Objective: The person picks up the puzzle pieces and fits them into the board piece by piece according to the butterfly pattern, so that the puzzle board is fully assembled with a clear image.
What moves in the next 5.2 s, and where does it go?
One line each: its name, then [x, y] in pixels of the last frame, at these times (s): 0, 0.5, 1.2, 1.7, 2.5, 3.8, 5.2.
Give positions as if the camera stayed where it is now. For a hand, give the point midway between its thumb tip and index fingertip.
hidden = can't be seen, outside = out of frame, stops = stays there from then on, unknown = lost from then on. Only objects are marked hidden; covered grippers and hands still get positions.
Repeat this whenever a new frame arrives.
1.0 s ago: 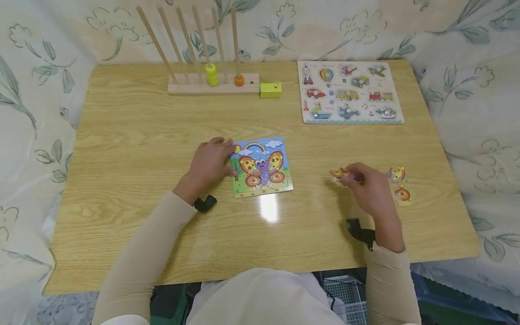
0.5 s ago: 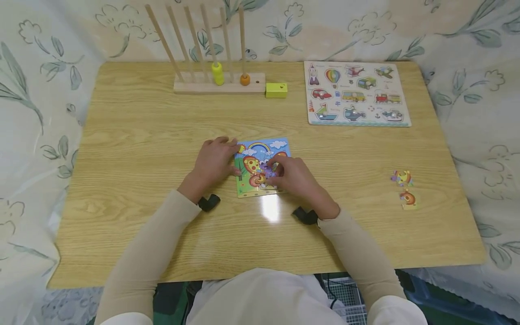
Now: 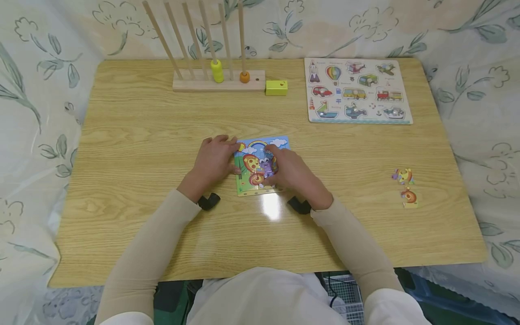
butterfly upper-right wing puzzle piece: [403, 176] [403, 176] [403, 176] [403, 176] [405, 175] [279, 161] [278, 159]
right hand: [264, 166] [264, 166] [266, 165] [289, 159] [410, 175] [287, 159] [346, 152]

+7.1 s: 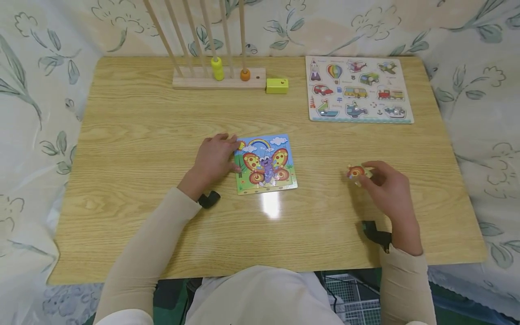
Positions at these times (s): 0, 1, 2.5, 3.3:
butterfly lower-right wing puzzle piece: [356, 173] [285, 174] [282, 175] hidden
right hand: [364, 171] [287, 175] [285, 175] unknown

